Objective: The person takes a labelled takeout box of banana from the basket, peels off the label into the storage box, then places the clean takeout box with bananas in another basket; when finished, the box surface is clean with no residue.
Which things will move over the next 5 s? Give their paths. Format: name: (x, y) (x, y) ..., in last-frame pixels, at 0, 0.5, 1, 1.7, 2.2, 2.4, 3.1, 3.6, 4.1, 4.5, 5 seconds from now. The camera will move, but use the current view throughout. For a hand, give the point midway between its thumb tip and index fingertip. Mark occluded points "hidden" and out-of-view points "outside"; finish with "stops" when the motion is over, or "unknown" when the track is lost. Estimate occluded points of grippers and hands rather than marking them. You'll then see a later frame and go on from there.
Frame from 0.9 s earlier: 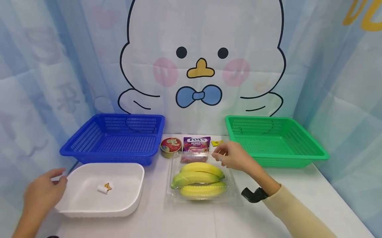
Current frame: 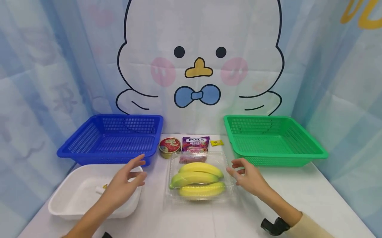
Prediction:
clear plastic takeout box of bananas: (199, 178) (199, 178) (199, 177) (199, 177) (197, 173) (194, 170) (182, 156) (178, 145) (166, 139) (158, 136) (149, 132)
left hand: (148, 163) (172, 171) (173, 170) (174, 171) (171, 167) (168, 164) (155, 150) (150, 139) (137, 132) (130, 128) (121, 125)
right hand: (229, 166) (229, 170) (229, 172) (229, 172) (229, 170) (227, 168) (215, 154) (211, 143) (197, 137) (189, 134) (179, 130)

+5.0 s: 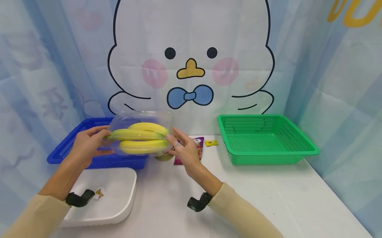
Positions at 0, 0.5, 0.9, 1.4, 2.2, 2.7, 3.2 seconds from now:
clear plastic takeout box of bananas: (141, 134) (126, 132) (115, 130) (115, 134) (121, 139) (123, 140) hidden
right hand: (172, 132) (167, 136) (156, 146) (151, 150) stops

